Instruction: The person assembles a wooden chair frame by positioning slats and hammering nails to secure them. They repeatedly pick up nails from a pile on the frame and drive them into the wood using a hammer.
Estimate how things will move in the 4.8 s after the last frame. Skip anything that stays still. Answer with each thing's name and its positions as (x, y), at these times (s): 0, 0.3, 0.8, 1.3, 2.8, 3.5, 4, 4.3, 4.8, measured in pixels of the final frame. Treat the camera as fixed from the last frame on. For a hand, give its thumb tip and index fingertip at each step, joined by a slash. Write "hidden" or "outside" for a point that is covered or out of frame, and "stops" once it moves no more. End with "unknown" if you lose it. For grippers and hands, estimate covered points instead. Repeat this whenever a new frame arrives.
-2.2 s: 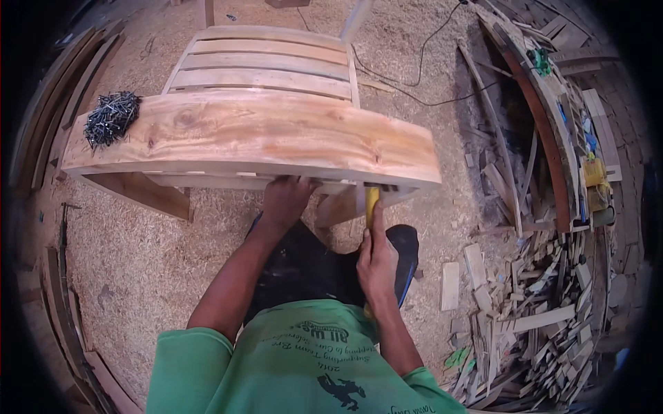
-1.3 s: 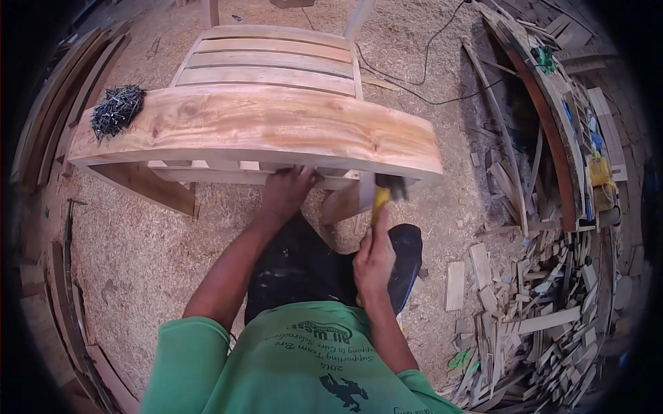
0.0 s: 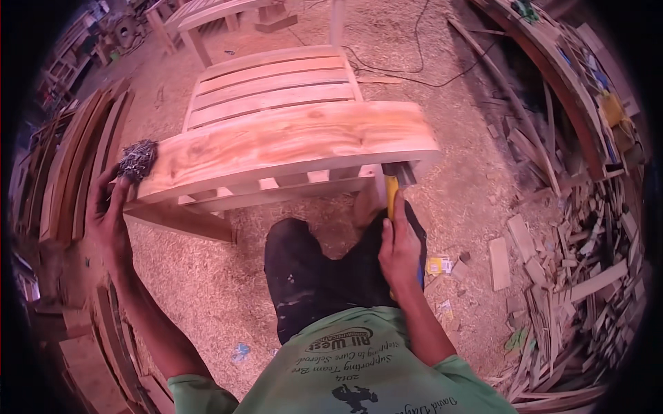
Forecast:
yellow-handled claw hammer: (393, 193) (392, 193) (383, 193) (392, 194) (352, 201) (360, 213) (365, 220) (344, 207) (360, 216)
left hand: (122, 181)/(117, 166) (119, 178)/(121, 171) (104, 173)/(104, 167) (91, 184)/(88, 176) (324, 184)/(319, 180) (288, 198)/(276, 181) (289, 191)/(279, 189) stops
right hand: (383, 224)/(397, 192) (383, 222)/(396, 191) (384, 221)/(394, 189) (386, 224)/(397, 191) (354, 230)/(356, 198) (359, 239)/(366, 211) (366, 246)/(373, 220) (355, 231)/(354, 203) (357, 238)/(358, 212)

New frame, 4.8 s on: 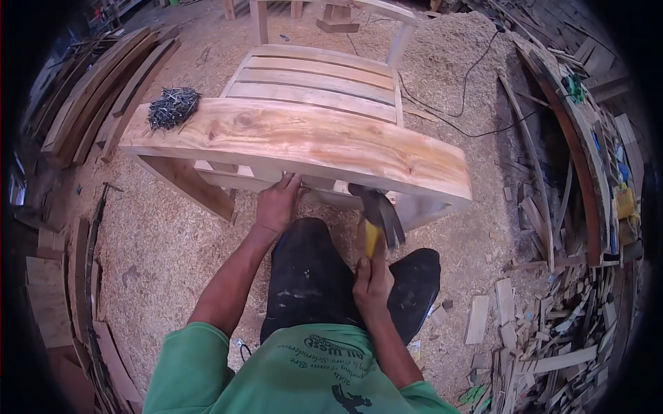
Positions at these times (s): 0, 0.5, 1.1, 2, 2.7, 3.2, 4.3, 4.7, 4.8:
yellow-handled claw hammer: (371, 235) (353, 213) (361, 205) (354, 205) (353, 208) (355, 207) (359, 208) (347, 232) (339, 231)
single metal nail: hidden hidden hidden hidden hidden hidden (225, 212) (297, 184) (297, 182)
left hand: (305, 189)/(298, 183) (303, 192)/(298, 180) (305, 192)/(300, 176) (184, 127)/(180, 90) (136, 120)/(137, 114) (122, 115)/(124, 102) (227, 210)/(226, 201) (294, 187)/(294, 181) (297, 185)/(296, 179)
right hand: (361, 255)/(370, 230) (353, 248)/(361, 224) (358, 235)/(369, 206) (354, 235)/(362, 208) (351, 236)/(361, 211) (355, 236)/(364, 208) (355, 240)/(367, 211) (346, 261)/(358, 231) (340, 258)/(349, 228)

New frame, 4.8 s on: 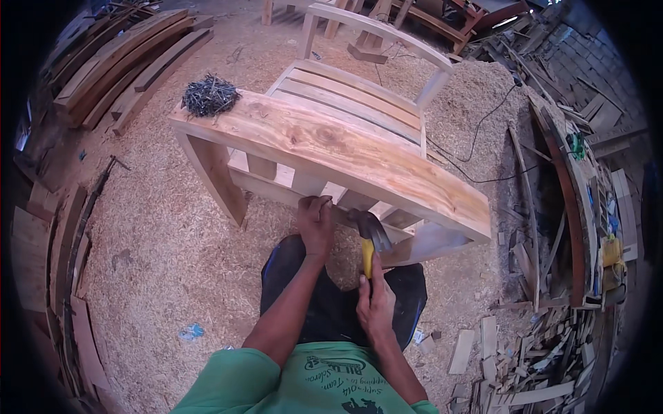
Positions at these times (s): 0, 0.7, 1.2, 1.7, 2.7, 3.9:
yellow-handled claw hammer: (368, 254) (353, 231) (345, 263) (330, 241) (454, 112) hidden
left hand: (328, 205)/(328, 199) (327, 205)/(324, 199) (281, 195)/(285, 178) (283, 193)/(286, 182) (242, 172)/(244, 161) (248, 180)/(247, 176)
right hand: (364, 279)/(378, 252) (349, 258)/(359, 231) (353, 282)/(355, 258) (344, 258)/(343, 238) (460, 120)/(453, 112) (324, 162)/(316, 162)

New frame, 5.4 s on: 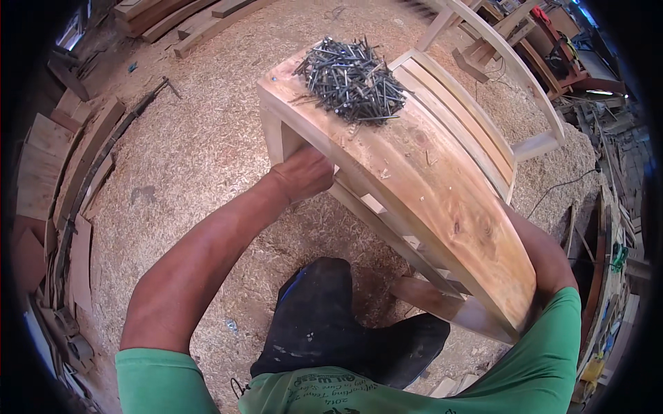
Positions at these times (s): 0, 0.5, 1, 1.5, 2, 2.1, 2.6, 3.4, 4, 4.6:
yellow-handled claw hammer: hidden (439, 127) (506, 371) (423, 286) (427, 286) (422, 280) (414, 273) (427, 290) (424, 276) (391, 278)
left hand: (326, 172)/(330, 165) (325, 165)/(329, 158) (322, 161)/(322, 154) (323, 159)/(324, 147) (300, 183)/(298, 165) (302, 103)/(292, 78) (326, 33)/(312, 36) (331, 8)/(322, 6) (232, 140)/(237, 125) (363, 198)/(363, 190)
right hand: (408, 195)/(398, 187) (458, 146)/(454, 131) (477, 373)/(522, 356) (407, 307)/(426, 291) (407, 302)/(433, 285) (406, 300)/(430, 282) (401, 301)/(423, 282) (407, 301)/(430, 284) (407, 295)/(433, 275) (380, 301)/(403, 280)

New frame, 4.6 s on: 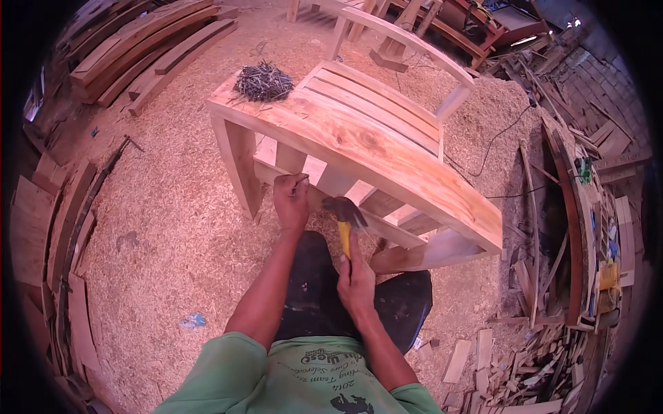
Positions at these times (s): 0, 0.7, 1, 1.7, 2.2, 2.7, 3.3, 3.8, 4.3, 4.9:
yellow-handled claw hammer: (345, 234) (322, 197) (325, 193) (326, 195) (320, 193) (321, 191) (320, 189) (316, 207) (284, 178) (277, 169)
single metal nail: hidden hidden hidden hidden (221, 80) (243, 75) (249, 141) (254, 175) (266, 159) hidden
left hand: (306, 182)/(304, 176) (306, 181)/(303, 177) (271, 185)/(269, 178) (240, 89)/(242, 85) (246, 73)/(239, 74) (256, 76)/(254, 68) (211, 59)/(209, 47) (259, 175)/(260, 171) (266, 162)/(265, 157) (267, 163)/(266, 159)
right hand: (344, 258)/(355, 232) (328, 226)/(334, 194) (328, 227)/(336, 195) (328, 225)/(337, 192) (326, 222)/(335, 190) (326, 223)/(334, 193) (325, 221)/(333, 188) (316, 236)/(329, 203) (290, 210)/(295, 175) (289, 200)/(288, 170)

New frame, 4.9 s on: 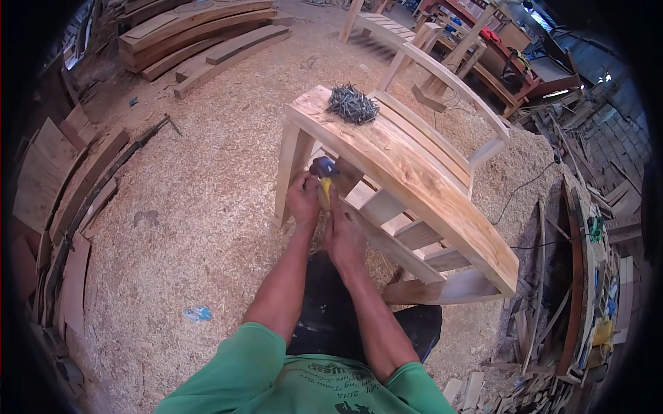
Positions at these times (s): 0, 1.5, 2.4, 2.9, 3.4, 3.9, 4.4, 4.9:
yellow-handled claw hammer: (326, 186) (322, 180) (326, 207) (399, 304) (451, 373) (510, 372) (505, 303) (516, 276)
clump of metal nails: (353, 105) (361, 116) (353, 103) (333, 107) (335, 117) (381, 170) (382, 164) (382, 164)
left hand: (312, 178)/(311, 174) (391, 99)/(363, 100) (367, 123)/(359, 91) (342, 117)/(342, 91) (350, 125)/(336, 107) (387, 182)/(382, 158) (368, 166)/(356, 161) (363, 155)/(359, 156)
right hand: (331, 218)/(337, 190) (329, 214)/(336, 181) (329, 227)/(335, 197) (346, 307)/(346, 289) (458, 378)/(450, 381) (512, 371)/(508, 381) (505, 299)/(501, 306) (522, 276)/(519, 277)

